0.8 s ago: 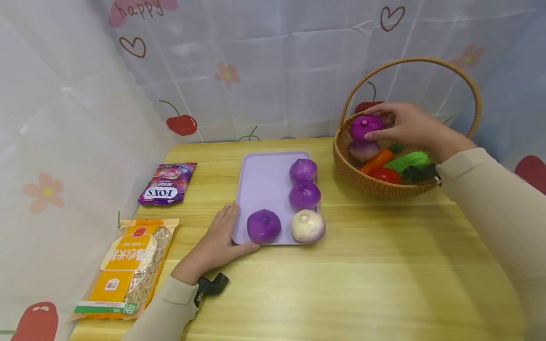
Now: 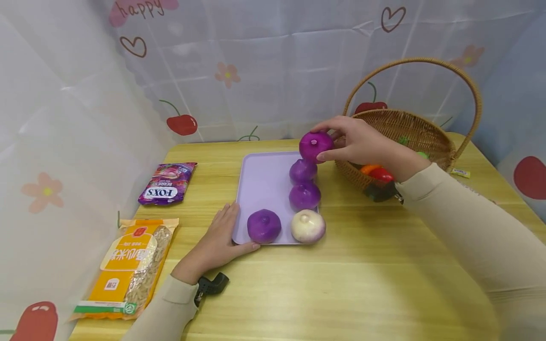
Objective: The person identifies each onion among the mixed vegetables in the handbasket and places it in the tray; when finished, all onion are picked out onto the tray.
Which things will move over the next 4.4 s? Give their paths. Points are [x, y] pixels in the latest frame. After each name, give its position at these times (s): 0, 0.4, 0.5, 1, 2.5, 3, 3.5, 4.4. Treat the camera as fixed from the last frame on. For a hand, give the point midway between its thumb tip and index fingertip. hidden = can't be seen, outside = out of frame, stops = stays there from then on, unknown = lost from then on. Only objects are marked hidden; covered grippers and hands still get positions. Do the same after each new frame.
magenta onion: [316, 147] [287, 168] [281, 173] [269, 185] [268, 197] stops
right hand: [317, 147] [288, 167] [283, 171] [269, 184] [268, 191] [274, 190] [275, 183] unknown

